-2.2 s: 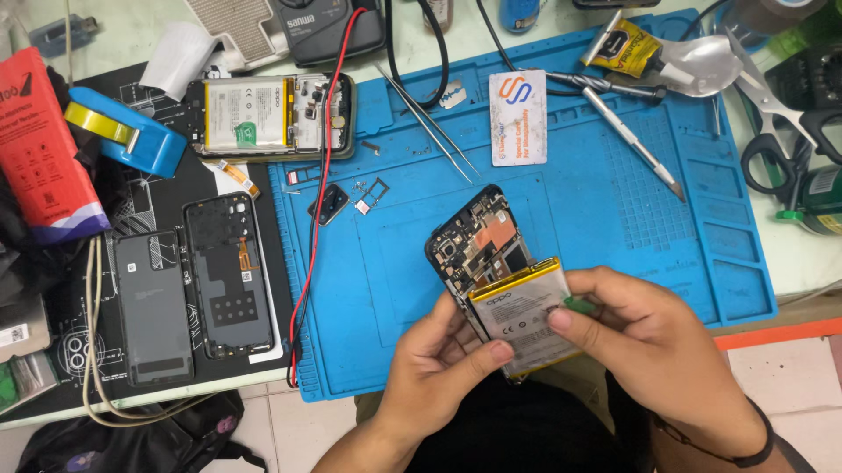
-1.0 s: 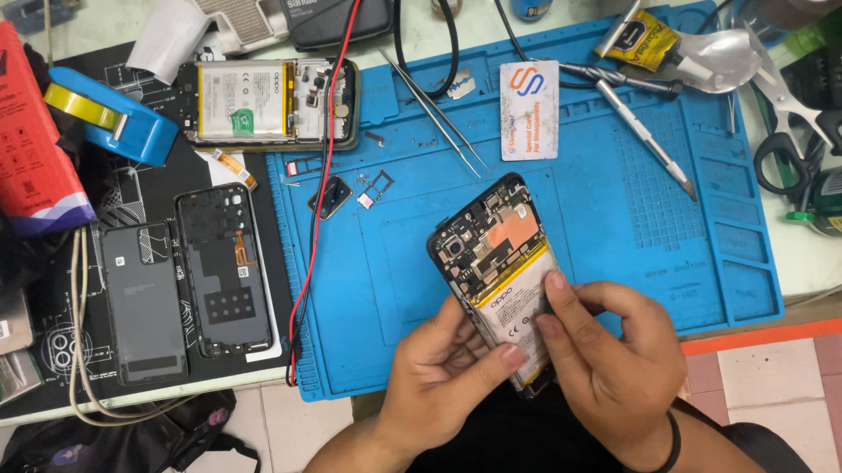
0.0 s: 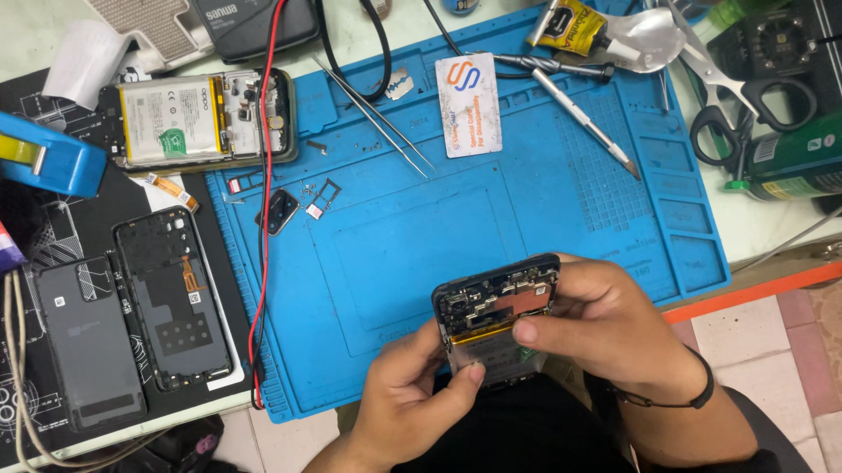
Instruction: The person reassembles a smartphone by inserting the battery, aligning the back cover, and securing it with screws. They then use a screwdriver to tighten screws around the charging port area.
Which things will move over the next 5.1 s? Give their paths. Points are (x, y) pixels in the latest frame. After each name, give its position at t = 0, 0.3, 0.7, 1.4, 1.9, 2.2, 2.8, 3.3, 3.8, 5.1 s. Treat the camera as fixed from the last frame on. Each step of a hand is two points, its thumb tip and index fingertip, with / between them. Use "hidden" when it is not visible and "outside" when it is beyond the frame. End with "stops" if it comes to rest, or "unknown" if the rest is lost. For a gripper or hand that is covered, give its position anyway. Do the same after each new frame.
black smartphone with exposed circuit board: (497, 322) (500, 327) (511, 334) (521, 336) (519, 335) (509, 325) (486, 315) (476, 315) (471, 310) (450, 269)
silver OPPO battery with yellow edges: (496, 353) (496, 356) (500, 364) (507, 362) (508, 361) (502, 357) (489, 349) (480, 348) (477, 341) (466, 296)
left hand: (479, 374)/(475, 306) (477, 375)/(478, 312) (481, 382)/(484, 318) (485, 385)/(485, 324) (487, 385)/(488, 326) (480, 379)/(482, 309) (445, 335)/(460, 279) (444, 332)/(451, 309) (435, 319)/(443, 294) (454, 315)/(430, 248)
right hand: (522, 330)/(504, 306) (521, 336)/(507, 306) (540, 349)/(534, 328) (546, 343)/(546, 326) (546, 339)/(541, 322) (537, 322)/(529, 302) (521, 285)/(489, 266) (518, 311)/(511, 310) (519, 320)/(486, 280) (494, 308)/(500, 238)

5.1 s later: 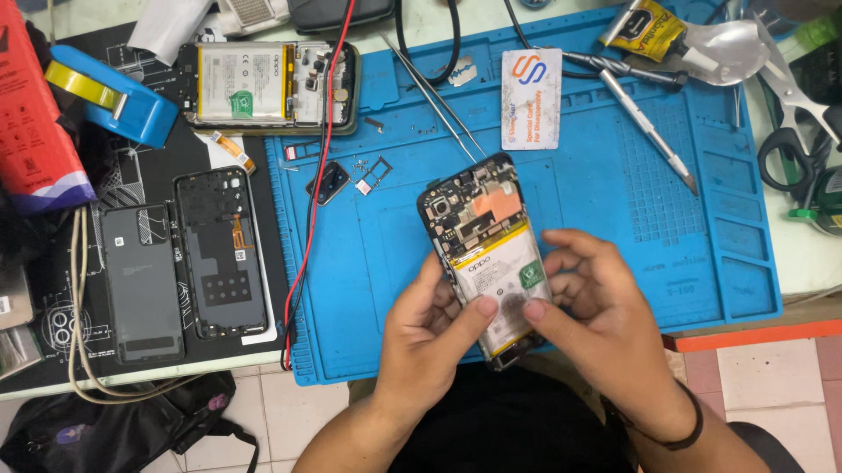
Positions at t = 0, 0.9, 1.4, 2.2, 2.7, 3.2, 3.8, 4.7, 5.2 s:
black smartphone with exposed circuit board: (489, 260) (502, 260) (459, 278) (413, 279) (457, 263) (491, 319) (531, 315) (464, 253) (544, 229)
silver OPPO battery with yellow edges: (503, 289) hidden hidden hidden hidden hidden hidden hidden (548, 259)
left hand: (489, 305)/(472, 236) (476, 321)/(441, 245) (475, 298)/(460, 246) (435, 302)/(418, 264) (457, 296)/(445, 268) (496, 329)/(492, 305) (514, 333)/(508, 301) (476, 298)/(460, 252) (543, 375)/(542, 307)
right hand: (529, 305)/(543, 237) (557, 334)/(511, 258) (503, 350)/(488, 283) (462, 310)/(491, 293) (499, 270)/(539, 215) (517, 343)/(516, 295) (545, 335)/(561, 274) (508, 300)/(511, 265) (548, 321)/(547, 259)

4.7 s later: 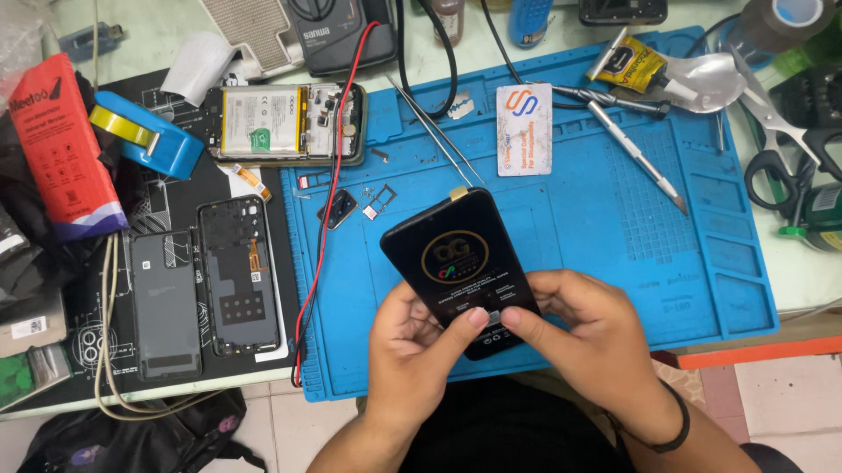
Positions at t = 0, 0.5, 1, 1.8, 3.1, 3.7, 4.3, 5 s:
black smartphone with exposed circuit board: (464, 273) (540, 250) (579, 270) (585, 258) (588, 262) (528, 280) (508, 276) (508, 276)
silver OPPO battery with yellow edges: hidden (543, 279) (588, 284) (594, 278) (598, 280) (528, 300) (503, 303) (503, 303)
black plastic phone frame: (239, 275) (239, 275) (239, 275) (243, 270) (212, 288) (262, 334) (453, 324) (483, 322)
left hand: (476, 316)/(460, 272) (540, 389)/(538, 323) (501, 409)/(491, 358) (272, 318)/(187, 281) (158, 318)/(171, 319) (247, 410)/(260, 363) (463, 394)/(463, 299) (509, 400)/(484, 302)
right hand: (508, 318)/(510, 284) (548, 338)/(547, 278) (627, 297)/(611, 275) (624, 298)/(627, 272) (621, 303)/(632, 272) (538, 334)/(574, 272) (526, 310)/(522, 279) (510, 297)/(511, 269)

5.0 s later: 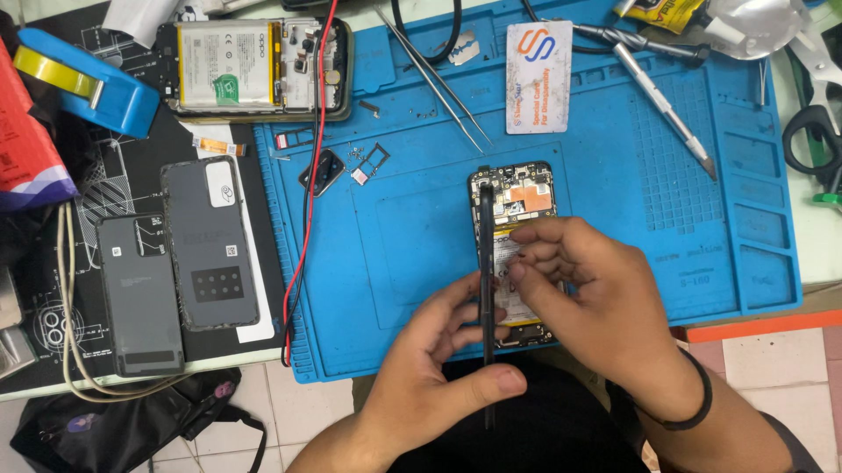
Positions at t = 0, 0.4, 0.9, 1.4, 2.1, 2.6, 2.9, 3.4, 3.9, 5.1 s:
black smartphone with exposed circuit board: (516, 250) (516, 250) (516, 250) (516, 250) (516, 250) (516, 250) (522, 254) (522, 258) (527, 270) (507, 275)
silver OPPO battery with yellow edges: (512, 276) (512, 276) (512, 276) (512, 276) (512, 276) (512, 276) (522, 273) (525, 280) (530, 298) hidden
black plastic phone frame: (487, 300) (482, 286) (478, 273) (481, 272) (481, 273) (480, 271) (475, 272) (470, 278) (480, 281) (501, 275)
left hand: (515, 384)/(487, 276) (511, 350)/(457, 251) (510, 341)/(448, 240) (517, 343)/(455, 240) (518, 341)/(461, 239) (515, 337)/(453, 238) (507, 335)/(432, 233) (493, 342)/(429, 235) (519, 373)/(441, 234) (545, 395)/(485, 275)
right hand: (517, 272)/(518, 240) (503, 243)/(503, 205) (497, 242)/(510, 224) (504, 246)/(502, 226) (518, 260)/(505, 232) (526, 257)/(505, 223) (553, 305)/(575, 234) (547, 285)/(540, 259) (549, 310)/(552, 282) (521, 345)/(519, 275)

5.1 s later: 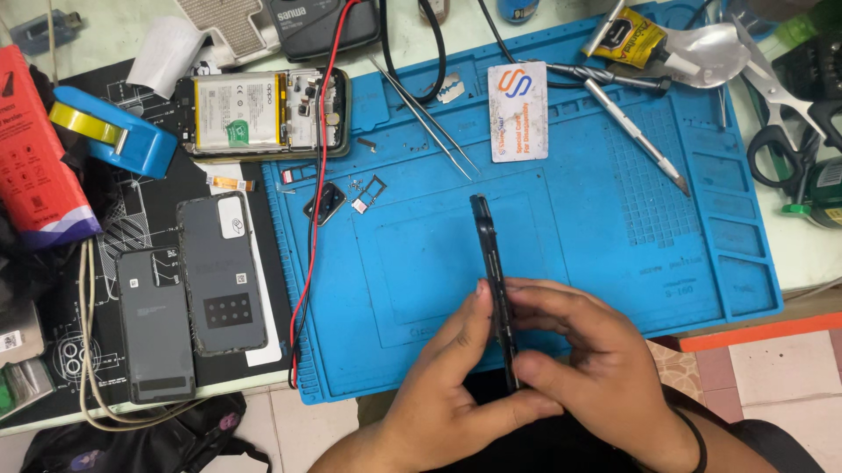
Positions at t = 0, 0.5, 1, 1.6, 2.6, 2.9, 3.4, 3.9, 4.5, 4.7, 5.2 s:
black smartphone with exposed circuit board: (499, 292) (479, 278) (517, 316) (522, 337) (514, 342) (494, 337) (483, 317) (467, 304) (440, 286) (425, 284) (429, 285)
black plastic phone frame: (492, 292) (477, 278) (516, 314) (522, 335) (514, 339) (494, 334) (483, 314) (467, 304) (440, 286) (425, 284) (429, 285)
left hand: (542, 406)/(476, 291) (479, 343)/(451, 250) (493, 368)/(489, 285) (484, 392)/(494, 325) (465, 395)/(475, 331) (454, 384)/(462, 307) (458, 365)/(449, 278) (452, 348)/(437, 261) (431, 325)/(400, 245) (418, 327)/(384, 245) (426, 326)/(385, 244)
right hand: (516, 358)/(511, 292) (540, 316)/(544, 274) (591, 278)/(595, 231) (599, 330)/(599, 286) (573, 352)/(603, 306) (570, 377)/(603, 294) (507, 323)/(562, 308) (485, 333)/(546, 328) (457, 338)/(519, 350) (452, 357)/(517, 365) (482, 348)/(502, 286)

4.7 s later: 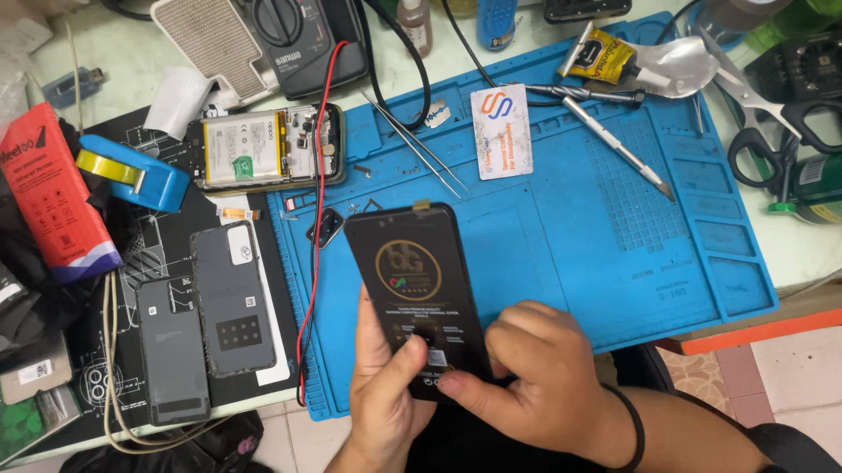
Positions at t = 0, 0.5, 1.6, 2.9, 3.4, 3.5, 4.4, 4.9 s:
black smartphone with exposed circuit board: (421, 300) (423, 299) (502, 310) (512, 372) (518, 386) (524, 388) (507, 399) (452, 370)
black plastic phone frame: (421, 300) (423, 299) (502, 307) (512, 370) (518, 383) (524, 386) (507, 396) (452, 368)
left hand: (415, 341)/(382, 264) (422, 340)/(382, 263) (470, 365)/(476, 305) (482, 384)/(501, 365) (479, 390)/(505, 377) (479, 394)/(504, 378) (480, 417)/(502, 394) (423, 390)/(423, 359)
right hand: (447, 368)/(511, 373) (476, 358)/(490, 297) (570, 307)/(597, 261) (552, 398)/(536, 369) (557, 413)/(557, 392) (552, 413)/(547, 381) (604, 413)/(595, 407) (832, 341)/outside

